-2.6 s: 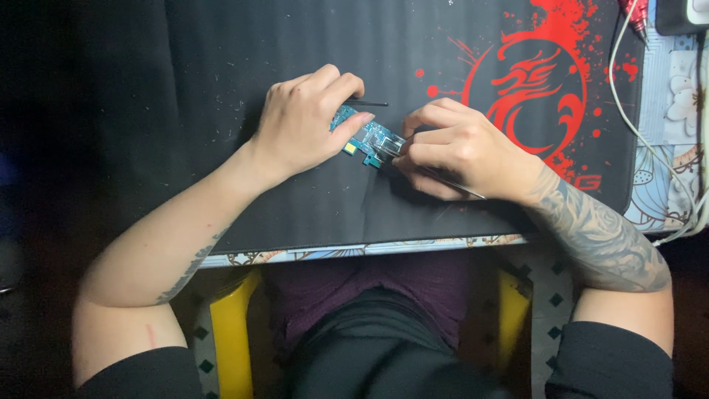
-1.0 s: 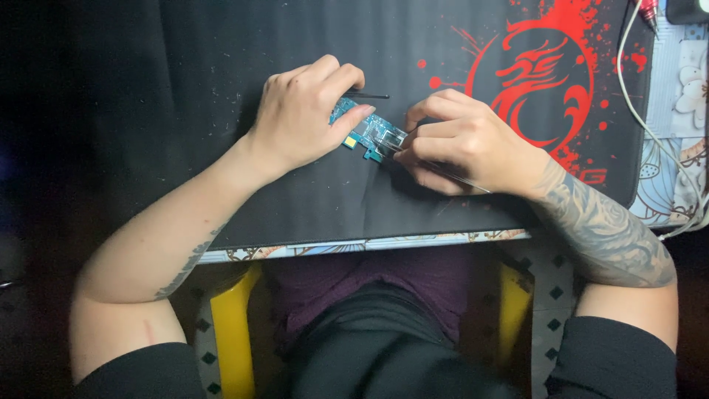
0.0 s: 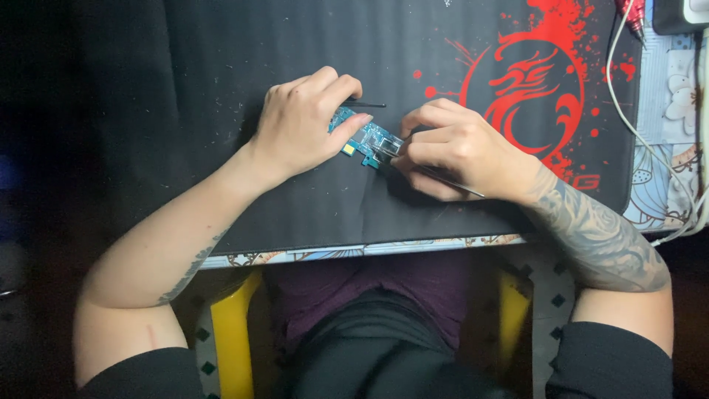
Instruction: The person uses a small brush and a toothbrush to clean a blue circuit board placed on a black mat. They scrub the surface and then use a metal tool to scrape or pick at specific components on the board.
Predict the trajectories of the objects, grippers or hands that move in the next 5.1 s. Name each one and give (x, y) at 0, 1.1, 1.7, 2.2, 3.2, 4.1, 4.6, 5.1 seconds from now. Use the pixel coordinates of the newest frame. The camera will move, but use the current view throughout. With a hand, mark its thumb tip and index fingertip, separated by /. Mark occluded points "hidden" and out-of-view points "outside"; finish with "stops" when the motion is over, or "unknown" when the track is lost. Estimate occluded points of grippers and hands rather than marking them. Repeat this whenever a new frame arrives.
blue circuit board: (361, 133) (361, 134) (361, 134) (361, 135) (361, 134) (368, 135) (380, 133) (381, 134)
metal tweezers: (432, 173) (432, 173) (434, 174) (434, 176) (432, 174) (458, 154) (465, 167) (433, 173)
small black brush: (350, 104) (350, 104) (350, 103) (350, 104) (351, 103) (348, 110) (343, 109) (352, 125)
left hand: (366, 118)/(352, 98) (366, 118)/(352, 98) (366, 118)/(352, 98) (366, 118)/(352, 98) (366, 118)/(351, 98) (360, 161)/(354, 109) (365, 111)/(351, 110) (365, 131)/(372, 111)
right hand: (400, 166)/(410, 166) (399, 165)/(405, 164) (399, 164)/(411, 169) (402, 168)/(409, 168) (397, 164)/(412, 168) (422, 136)/(414, 132) (416, 138)/(437, 150) (395, 155)/(413, 158)

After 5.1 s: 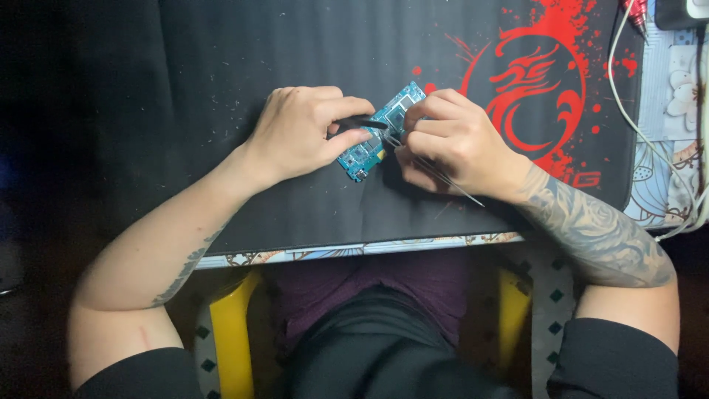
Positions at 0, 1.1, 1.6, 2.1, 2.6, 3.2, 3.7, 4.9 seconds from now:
metal tweezers: (434, 171) (433, 173) (434, 173) (437, 169) (433, 172) (433, 170) (434, 172) (476, 131)
small black brush: (352, 122) (350, 124) (352, 124) (352, 124) (352, 124) (353, 123) (352, 124) (339, 71)
left hand: (365, 129)/(372, 108) (367, 129)/(374, 109) (366, 130)/(375, 110) (367, 134)/(373, 115) (368, 135)/(372, 115) (369, 135)/(373, 114) (366, 129)/(373, 110) (349, 78)/(359, 71)
right hand: (396, 153)/(414, 156) (396, 158)/(415, 158) (395, 162)/(417, 159) (401, 148)/(420, 157) (400, 144)/(424, 158) (400, 144)/(416, 155) (397, 155)/(416, 158) (422, 107)/(431, 103)

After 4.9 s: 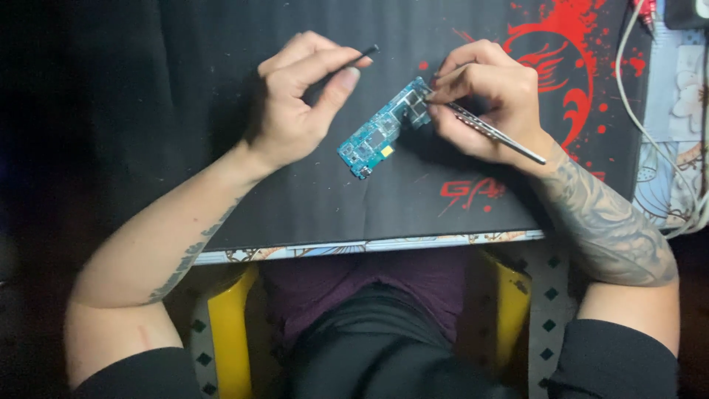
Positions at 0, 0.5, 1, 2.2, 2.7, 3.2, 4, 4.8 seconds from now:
metal tweezers: (485, 129) (471, 142) (454, 140) (497, 105) (480, 120) (459, 155) (487, 128) (485, 130)
small black brush: (348, 64) (354, 104) (351, 94) (351, 106) (354, 113) stops
left hand: (357, 72)/(368, 65) (385, 115)/(370, 112) (383, 103)/(366, 101) (385, 109)/(385, 106) (389, 114)/(393, 112) (385, 111)/(395, 110) (391, 114)/(395, 115) (386, 115)/(396, 117)
right hand: (431, 103)/(440, 99) (414, 132)/(427, 138) (406, 132)/(419, 138) (431, 98)/(443, 89) (425, 118)/(437, 121) (420, 131)/(443, 138) (442, 132)/(448, 134) (438, 128)/(447, 135)

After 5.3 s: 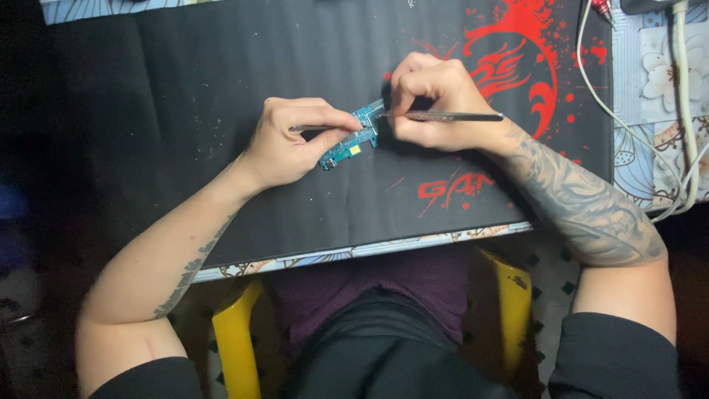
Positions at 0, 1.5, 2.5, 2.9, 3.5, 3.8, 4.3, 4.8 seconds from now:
metal tweezers: (441, 115) (442, 108) (446, 125) (434, 154) (433, 148) (428, 151) (435, 142) (429, 155)
right hand: (395, 121)/(403, 123) (396, 120)/(407, 120) (405, 123)/(414, 128) (400, 135)/(418, 137) (398, 122)/(419, 129) (390, 124)/(412, 129) (397, 120)/(407, 128) (395, 131)/(411, 135)

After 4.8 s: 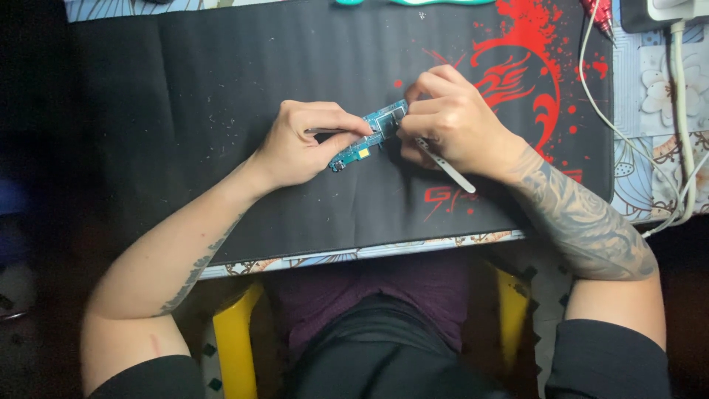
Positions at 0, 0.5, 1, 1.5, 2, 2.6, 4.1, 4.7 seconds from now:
metal tweezers: (438, 158) (436, 159) (439, 155) (445, 158) (445, 153) (442, 153) (436, 161) (454, 110)
right hand: (405, 134)/(421, 138) (404, 131)/(425, 139) (403, 126)/(412, 135) (408, 146)/(421, 149) (400, 149)/(410, 152) (400, 146)/(408, 149) (388, 146)/(406, 150) (403, 112)/(410, 102)

